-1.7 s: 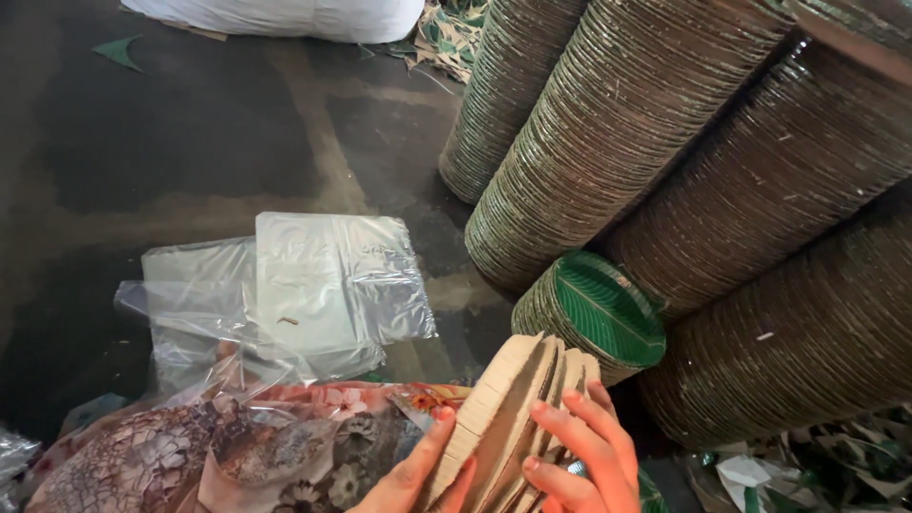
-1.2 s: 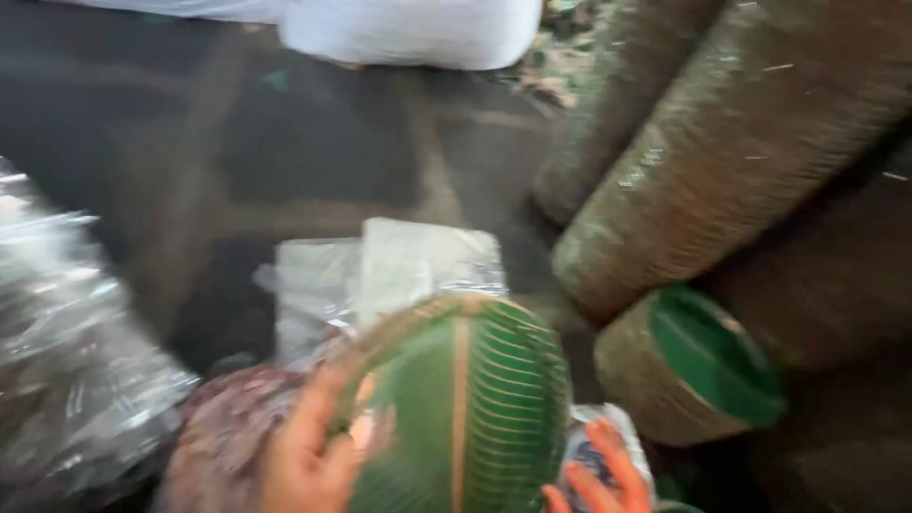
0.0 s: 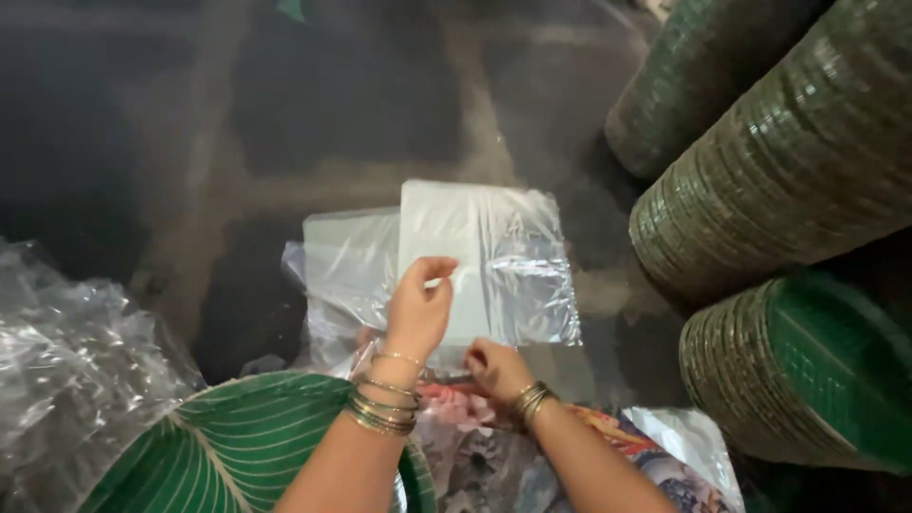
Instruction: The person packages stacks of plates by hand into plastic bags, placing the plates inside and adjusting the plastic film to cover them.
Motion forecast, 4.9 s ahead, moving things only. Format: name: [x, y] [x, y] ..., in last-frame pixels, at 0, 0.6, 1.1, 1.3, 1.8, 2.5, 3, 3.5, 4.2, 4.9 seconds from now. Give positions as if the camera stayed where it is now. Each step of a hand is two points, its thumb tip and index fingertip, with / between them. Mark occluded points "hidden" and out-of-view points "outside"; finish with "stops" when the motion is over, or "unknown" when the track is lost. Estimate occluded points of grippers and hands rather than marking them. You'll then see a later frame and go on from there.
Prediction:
clear plastic bag: [392, 335] [411, 356] [541, 360] [535, 355] [513, 331] [573, 388] [562, 394] [572, 419] [586, 425] [573, 415]
left hand: [440, 285]/[444, 268] [533, 387]/[521, 318] [497, 323]/[497, 318] [476, 299]/[481, 295] [375, 257]/[386, 251] [543, 372]/[547, 354] [502, 354]/[521, 297] [546, 374]/[532, 371] [538, 370]/[540, 374] [557, 386]/[548, 370]
right hand: [465, 364]/[467, 360] [507, 350]/[506, 327] [594, 335]/[583, 331] [547, 352]/[552, 331] [697, 310]/[682, 313] [567, 366]/[571, 363] [572, 364]/[574, 364] [567, 370]/[571, 385] [602, 351]/[603, 347] [577, 362]/[595, 326]

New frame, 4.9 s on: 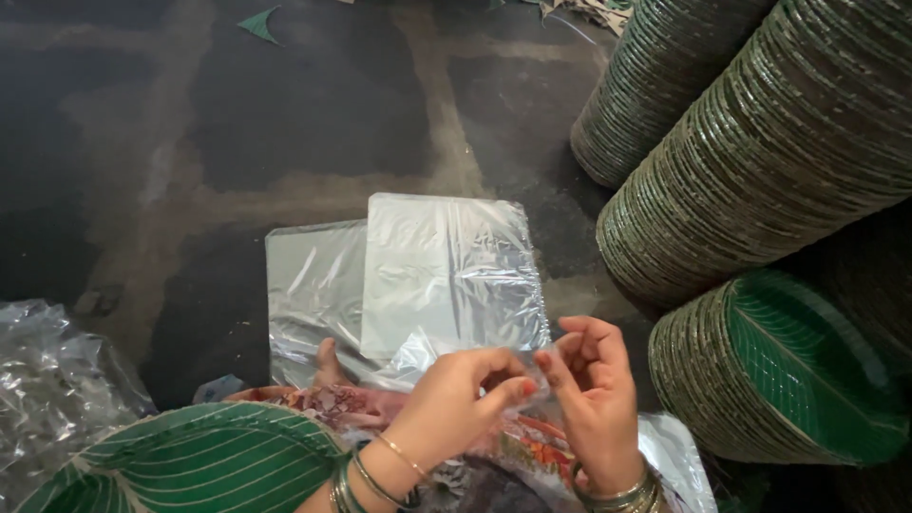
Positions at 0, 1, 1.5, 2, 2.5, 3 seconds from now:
clear plastic bag: [520, 392] [507, 385] [493, 361] [473, 339] [496, 323] [398, 317]
left hand: [528, 382]/[520, 368] [500, 358]/[510, 320] [462, 348]/[482, 340] [457, 324]/[427, 292] [418, 297]/[412, 279] [245, 260]/[273, 237]
right hand: [548, 358]/[565, 324] [554, 378]/[525, 331] [553, 360]/[536, 322] [542, 382]/[520, 327] [607, 348]/[596, 295] [525, 339]/[509, 288]

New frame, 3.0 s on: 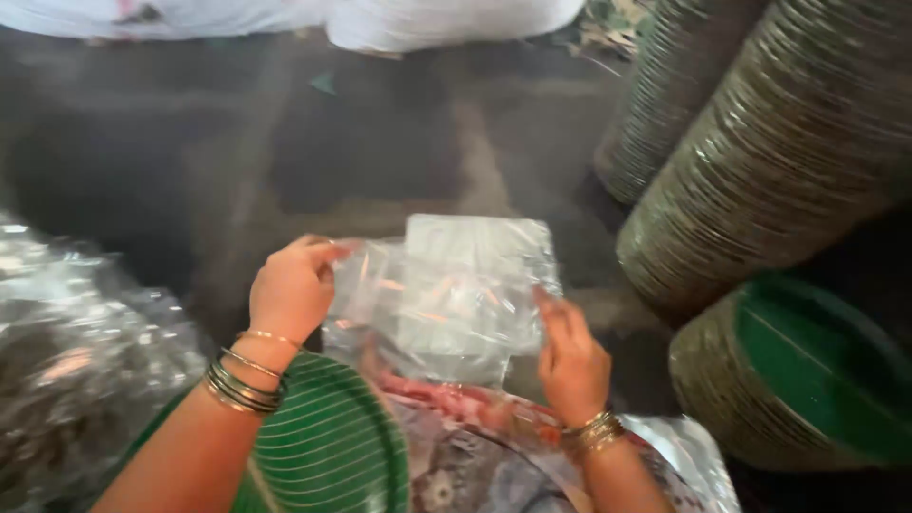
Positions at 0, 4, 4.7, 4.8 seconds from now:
clear plastic bag: [442, 313] outside hidden hidden
stack of green leaf-print plates: hidden hidden outside [757, 506]
left hand: [325, 260]/[347, 244] outside [415, 448]/[436, 413] [431, 445]/[453, 410]

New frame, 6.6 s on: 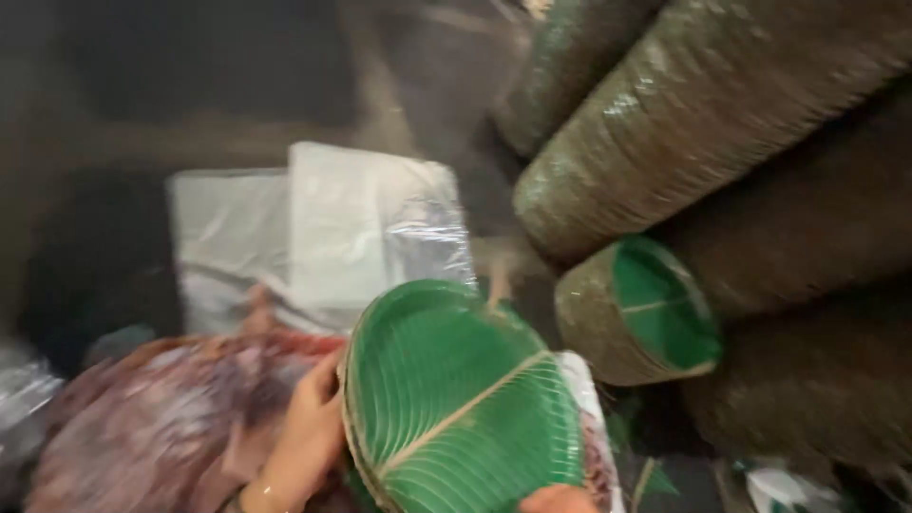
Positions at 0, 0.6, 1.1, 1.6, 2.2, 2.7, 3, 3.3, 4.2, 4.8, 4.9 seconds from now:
stack of green leaf-print plates: [463, 406] [505, 426] [519, 450] [538, 458] [533, 461] [529, 454] [385, 433] [225, 459] [215, 415] stops
green plate trimming scrap: hidden hidden hidden hidden hidden [707, 486] [575, 492] [314, 343] [544, 285] stops
left hand: [363, 381]/[370, 346] outside/[482, 457] [452, 498]/[476, 455] [433, 512]/[477, 462] outside/[478, 472] outside/[482, 474] [255, 468]/[242, 382] [33, 509]/[23, 418] [245, 328]/[242, 274] [343, 223]/[344, 206] [346, 222]/[349, 206]

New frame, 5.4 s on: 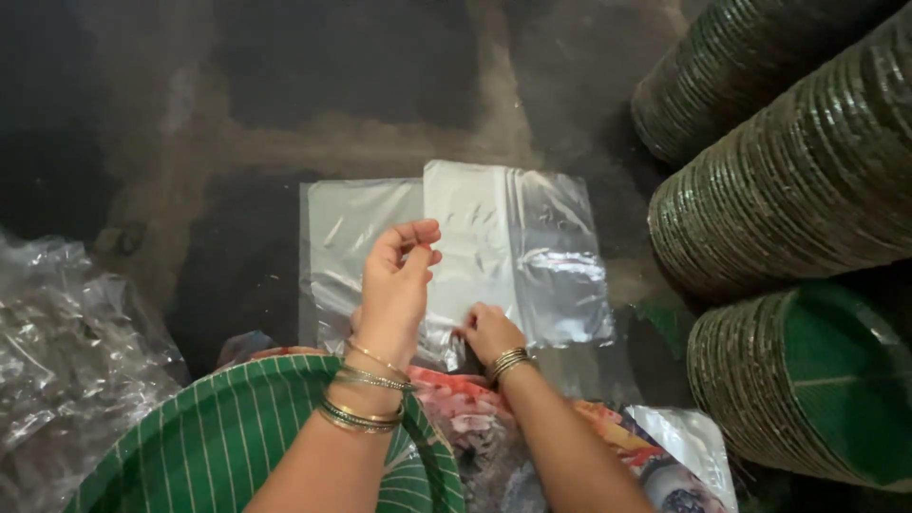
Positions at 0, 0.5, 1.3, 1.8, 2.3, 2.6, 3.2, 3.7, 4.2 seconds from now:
clear plastic bag: [370, 278] [456, 333] [531, 385] [524, 391] [523, 382] [530, 385] [553, 337] [554, 318] [513, 318]
bundle of small clear plastic bags: [513, 254] [486, 296] [460, 316] stops
left hand: [427, 246]/[432, 229] [476, 322]/[498, 275] [540, 332]/[521, 355] [524, 326]/[499, 329] [517, 310]/[506, 308] [512, 310]/[531, 296] [462, 299]/[476, 285] [430, 261]/[422, 240] [370, 268]/[414, 257]
right hand: [451, 334]/[471, 317] [524, 316]/[536, 333] [555, 334]/[552, 359] [555, 344]/[561, 330] [552, 337]/[568, 315] [557, 364]/[543, 358] [649, 317]/[638, 285] [683, 330]/[684, 276] [610, 306]/[599, 269]

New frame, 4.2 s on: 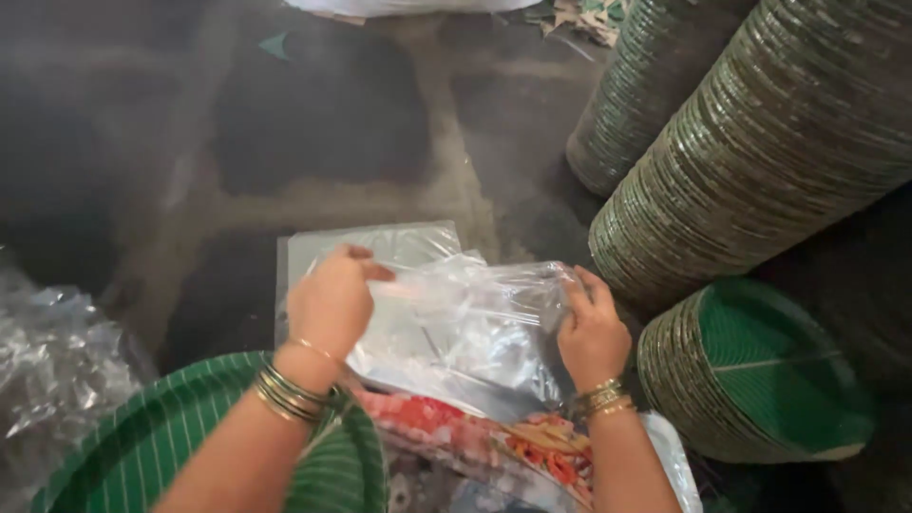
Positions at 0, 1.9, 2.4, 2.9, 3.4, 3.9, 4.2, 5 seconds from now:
stack of green leaf-print plates: [214, 456] [413, 496] outside hidden hidden hidden hidden hidden
clear plastic bag: [470, 321] [402, 504] outside hidden hidden hidden hidden hidden
small batch of green leaf-print plates: hidden hidden hidden hidden [782, 335] [809, 357] [624, 352] [537, 439]
left hand: [349, 286]/[388, 276] [298, 491]/[297, 437] outside outside [465, 394]/[470, 357] [446, 389]/[456, 367] [486, 424]/[495, 372] outside/[521, 412]

